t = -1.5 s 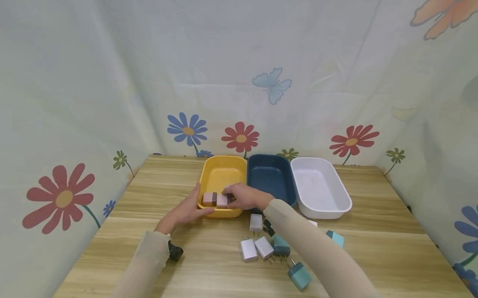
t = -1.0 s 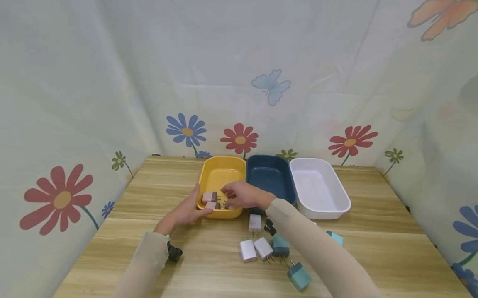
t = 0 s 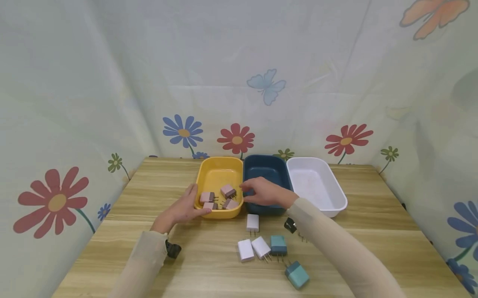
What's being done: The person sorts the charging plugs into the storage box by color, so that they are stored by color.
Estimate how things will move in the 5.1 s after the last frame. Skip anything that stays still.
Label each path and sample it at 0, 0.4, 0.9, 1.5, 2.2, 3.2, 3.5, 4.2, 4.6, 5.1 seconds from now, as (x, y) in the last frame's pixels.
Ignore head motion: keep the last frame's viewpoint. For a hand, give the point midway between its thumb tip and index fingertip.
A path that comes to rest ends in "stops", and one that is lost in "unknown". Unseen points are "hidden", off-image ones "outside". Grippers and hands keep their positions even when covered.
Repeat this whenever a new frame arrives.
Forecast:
white charger plug: (307, 228) (307, 228) (307, 228) (307, 228) (307, 228) (304, 226) (304, 227) (297, 227) (294, 219) (287, 204)
left hand: (201, 194) (208, 192) (225, 193) (242, 190) (244, 190) unknown
right hand: (237, 192) (248, 192) (260, 192) (277, 197) (295, 219) (299, 227) (300, 227) (293, 226) (290, 218) (283, 204)

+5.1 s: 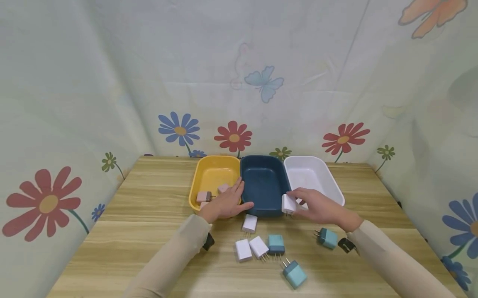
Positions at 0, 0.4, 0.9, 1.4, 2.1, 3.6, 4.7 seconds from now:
white charger plug: (288, 204) (285, 197) (282, 193) (282, 188) (280, 183) (271, 186) (271, 186)
right hand: (283, 203) (279, 196) (277, 192) (276, 188) (274, 182) (277, 188) (258, 237)

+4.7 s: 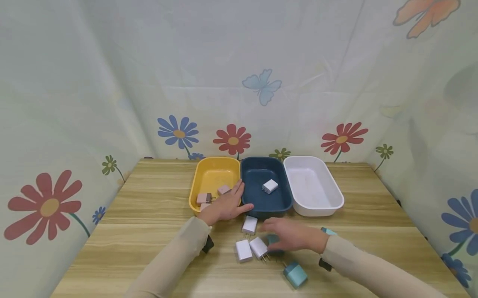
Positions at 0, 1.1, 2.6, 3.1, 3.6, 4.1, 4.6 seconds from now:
white charger plug: (258, 247) (259, 247) (270, 227) (276, 212) (281, 200) (281, 196) (281, 196)
right hand: (258, 238) (252, 245) (264, 226) (270, 212) (274, 200) stops

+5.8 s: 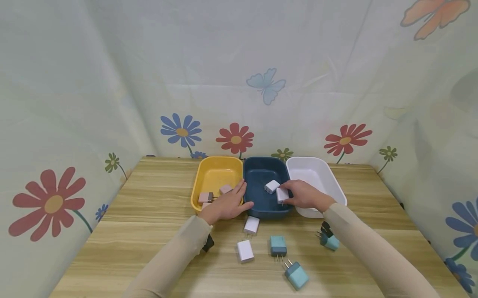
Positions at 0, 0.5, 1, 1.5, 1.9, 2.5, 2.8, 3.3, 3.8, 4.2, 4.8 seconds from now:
white charger plug: (245, 251) (245, 251) (245, 251) (245, 251) (245, 251) (245, 251) (245, 251) (246, 252) (245, 252) (247, 252) (256, 241)
right hand: (274, 195) (276, 191) (276, 193) (267, 211) (252, 237) (241, 250) (240, 252) (242, 249) (241, 250) (242, 248) (252, 237)

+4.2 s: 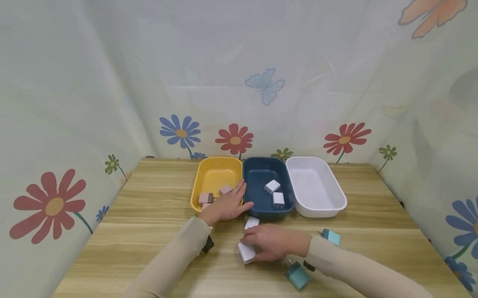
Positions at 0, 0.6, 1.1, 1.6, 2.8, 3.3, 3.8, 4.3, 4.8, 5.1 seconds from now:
white charger plug: (246, 252) (255, 241) (265, 221) (274, 200) (263, 188) (261, 191) stops
right hand: (242, 248) (252, 238) (261, 220) (269, 201) (258, 187) (257, 184) (259, 183) (262, 194) (260, 217) (257, 225)

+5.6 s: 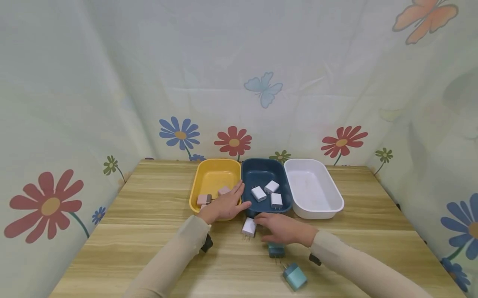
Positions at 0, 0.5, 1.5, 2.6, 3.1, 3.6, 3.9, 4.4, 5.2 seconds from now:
white charger plug: (249, 227) (249, 228) (247, 237) (261, 233) (269, 218) (272, 202) (272, 198) (267, 197) (264, 200)
right hand: (252, 229) (249, 230) (241, 236) (256, 232) (264, 219) (267, 203) (267, 199) (262, 198) (259, 201)

